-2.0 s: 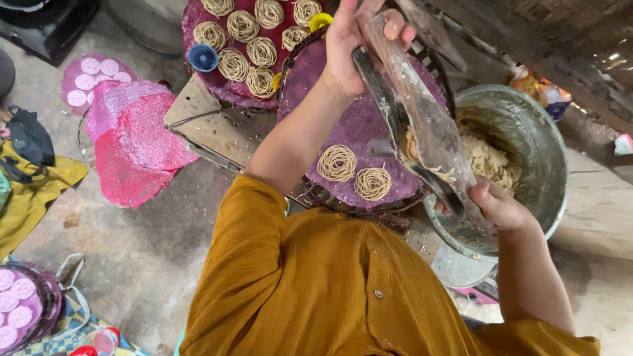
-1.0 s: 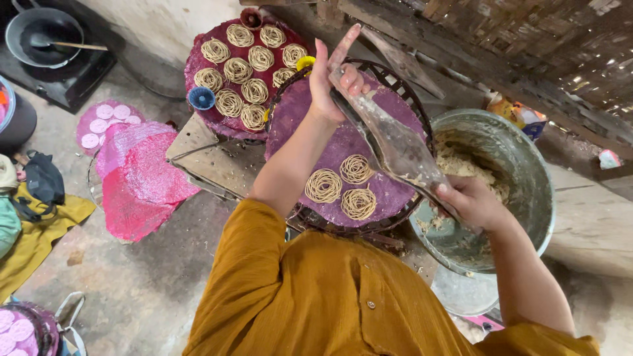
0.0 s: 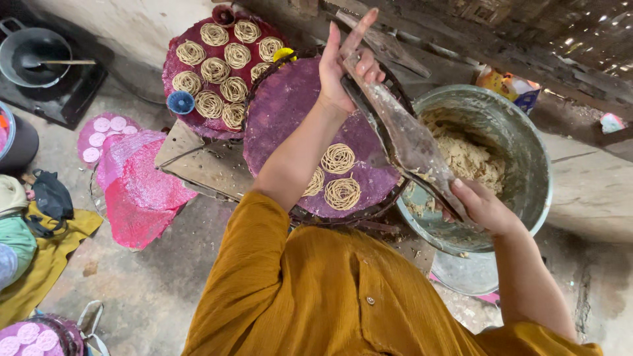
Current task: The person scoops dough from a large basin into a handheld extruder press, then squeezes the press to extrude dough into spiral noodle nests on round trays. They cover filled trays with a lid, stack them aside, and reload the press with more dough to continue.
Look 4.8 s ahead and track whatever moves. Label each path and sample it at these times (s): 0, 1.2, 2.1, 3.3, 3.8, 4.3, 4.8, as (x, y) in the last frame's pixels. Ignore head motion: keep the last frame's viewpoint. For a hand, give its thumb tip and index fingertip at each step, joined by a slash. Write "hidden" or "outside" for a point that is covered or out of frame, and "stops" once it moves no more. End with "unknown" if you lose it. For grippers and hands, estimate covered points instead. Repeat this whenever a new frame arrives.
wooden press handle with metal barrel: (392, 150) (378, 165) (388, 171) (511, 175) (457, 162) (432, 120) (397, 110)
wooden press handle with white plunger: (411, 140) (394, 157) (404, 164) (603, 115) (548, 246) (529, 158) (472, 164)
long wooden dough spatula: (504, 227) (504, 227) (504, 227) (504, 227) (504, 227) (503, 212) (501, 199)
left hand: (330, 26)/(374, 12) (304, 44)/(348, 44) (388, 139)/(394, 147) (486, 163)/(484, 156) (423, 160)/(429, 159) (471, 140)/(478, 119) (432, 135)/(439, 106)
right hand: (456, 182)/(440, 199) (435, 197)/(429, 193) (440, 209)/(434, 202) (548, 140)/(599, 117) (596, 206)/(620, 191) (476, 191)/(498, 175) (484, 195)/(476, 184)

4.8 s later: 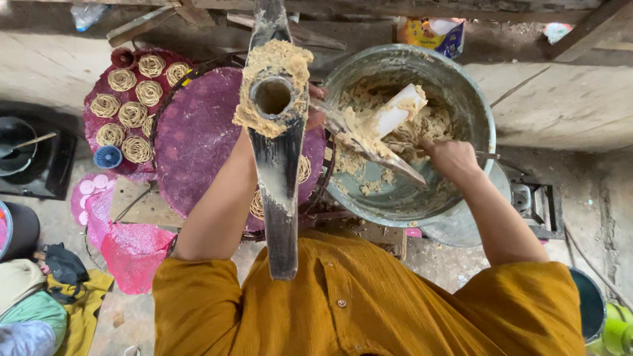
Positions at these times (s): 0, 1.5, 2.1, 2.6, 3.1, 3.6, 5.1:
wooden press handle with metal barrel: (273, 107) (366, 141) (375, 126) (374, 136) (356, 110) (370, 127) (380, 131)
wooden press handle with white plunger: (370, 136) (352, 182) (359, 172) (353, 178) (359, 168) (357, 172) (360, 173)
long wooden dough spatula: (450, 150) (508, 102) (519, 122) (468, 130) (497, 116) (466, 112) (457, 117)
left hand: (320, 119)/(314, 88) (345, 130)/(353, 123) (358, 121)/(360, 111) (353, 126)/(359, 115) (350, 115)/(349, 100) (352, 117)/(357, 109) (361, 121)/(361, 116)
right hand: (432, 152)/(423, 142) (453, 124)/(444, 103) (482, 125)/(503, 121) (417, 138)/(416, 134) (472, 124)/(493, 112) (416, 126)/(426, 118) (411, 129)/(406, 128)

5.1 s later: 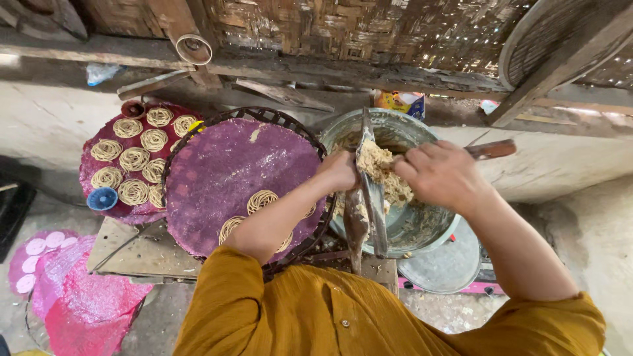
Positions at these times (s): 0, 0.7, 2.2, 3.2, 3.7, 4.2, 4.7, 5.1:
wooden press handle with metal barrel: (371, 178) (378, 146) (361, 131) (301, 95) (324, 103) (314, 117) (230, 119) (277, 171)
wooden press handle with white plunger: (355, 216) hidden (370, 194) (361, 167) (373, 130) (361, 115) (337, 195) (362, 156)
long wooden dough spatula: (445, 156) (423, 178) (432, 183) (431, 181) (416, 193) (397, 204) hidden hidden
left hand: (355, 169)/(353, 166) (368, 156)/(362, 133) (365, 141)/(359, 121) (328, 117)/(332, 99) (331, 91)/(340, 84) (289, 95)/(317, 87) (260, 142)/(262, 121) (288, 192)/(293, 152)
right hand: (410, 167)/(406, 166) (425, 186)/(430, 182) (424, 183)/(431, 180) (421, 182)/(430, 179) (409, 191)/(413, 194) (393, 208)/(400, 208) (400, 203)/(340, 202) (366, 186)/(370, 138)

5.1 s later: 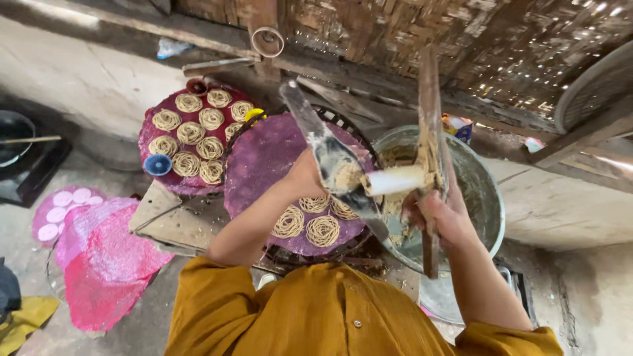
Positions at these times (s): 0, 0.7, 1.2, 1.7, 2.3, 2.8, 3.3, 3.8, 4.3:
wooden press handle with metal barrel: (341, 170) (353, 166) (385, 174) (376, 174) (381, 166) (376, 181) (375, 165) (344, 163) (345, 159)
wooden press handle with white plunger: (427, 170) (385, 159) (432, 151) (397, 160) (406, 158) (398, 176) (399, 155) (358, 153) (362, 149)
left hand: (349, 191)/(360, 155) (359, 179)/(358, 158) (360, 114)/(376, 47) (307, 83)/(331, 94) (306, 79)/(330, 92) (312, 97)/(334, 111) (304, 67)/(343, 60) (261, 83)/(293, 71) (257, 80)/(290, 68)
right hand: (432, 199)/(435, 154) (388, 207)/(407, 144) (481, 196)/(413, 196) (434, 194)/(413, 206) (438, 204)/(431, 196) (429, 220)/(422, 217) (441, 196)/(416, 187) (394, 176)/(386, 187) (395, 181)/(393, 179)

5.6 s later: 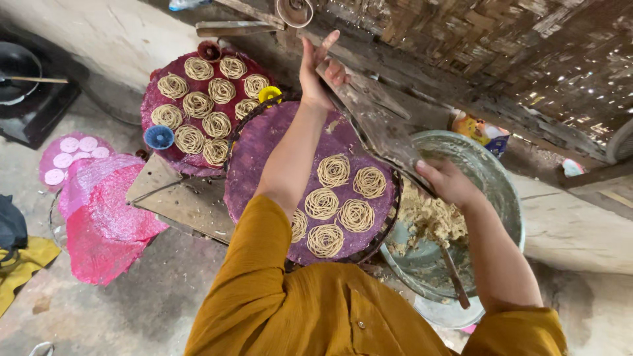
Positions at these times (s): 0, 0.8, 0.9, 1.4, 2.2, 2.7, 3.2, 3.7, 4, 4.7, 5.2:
wooden press handle with metal barrel: (371, 141) (373, 127) (366, 129) (380, 146) (471, 197) (460, 213) (475, 256) (448, 223) (434, 204) (380, 176) (422, 191)
wooden press handle with white plunger: (384, 131) (384, 115) (378, 121) (393, 138) (492, 197) (480, 215) (479, 274) (550, 287) (534, 249) (471, 214) (429, 234)
long wooden dough spatula: (451, 269) (451, 269) (451, 269) (451, 269) (451, 269) (451, 269) (451, 269) (451, 269) (451, 269) (465, 251) (518, 231)
left hand: (301, 35)/(341, 27) (281, 9)/(329, 0) (277, 18)/(326, 11) (314, 46)/(355, 40) (300, 48)/(356, 38) (427, 212)/(456, 180) (455, 248)/(454, 243) (444, 226)/(443, 208) (461, 212)/(471, 207) (413, 173)/(419, 168) (416, 202)/(416, 185)
right hand: (419, 164)/(415, 171) (420, 158)/(423, 145) (412, 165)/(415, 154) (421, 177)/(428, 163) (486, 244)/(468, 240) (473, 264)/(455, 259) (473, 270)/(491, 264) (620, 288)/(621, 276) (560, 270)/(573, 265) (469, 258)/(467, 253) (520, 249)/(510, 232)

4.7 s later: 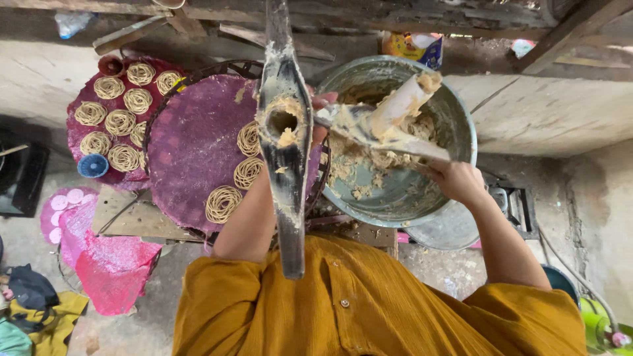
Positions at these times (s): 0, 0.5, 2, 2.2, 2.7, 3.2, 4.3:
wooden press handle with metal barrel: (284, 124) (348, 124) (351, 132) (352, 139) (338, 120) (327, 115) (336, 114)
wooden press handle with white plunger: (386, 129) (369, 165) (354, 164) (354, 168) (352, 163) (350, 166) (357, 165)
long wooden dough spatula: (427, 170) (457, 130) (483, 111) (471, 115) (460, 131) (442, 145) (449, 127)
left hand: (312, 109)/(322, 102) (345, 139)/(341, 121) (340, 132)/(338, 120) (345, 138)/(341, 126) (331, 113)/(327, 97) (343, 117)/(347, 97) (343, 110)/(342, 92)
right hand: (432, 176)/(431, 172) (464, 148)/(454, 134) (478, 125)/(491, 99) (449, 129)/(459, 105) (451, 135)/(466, 122) (437, 153)/(446, 136) (449, 136)/(461, 120)

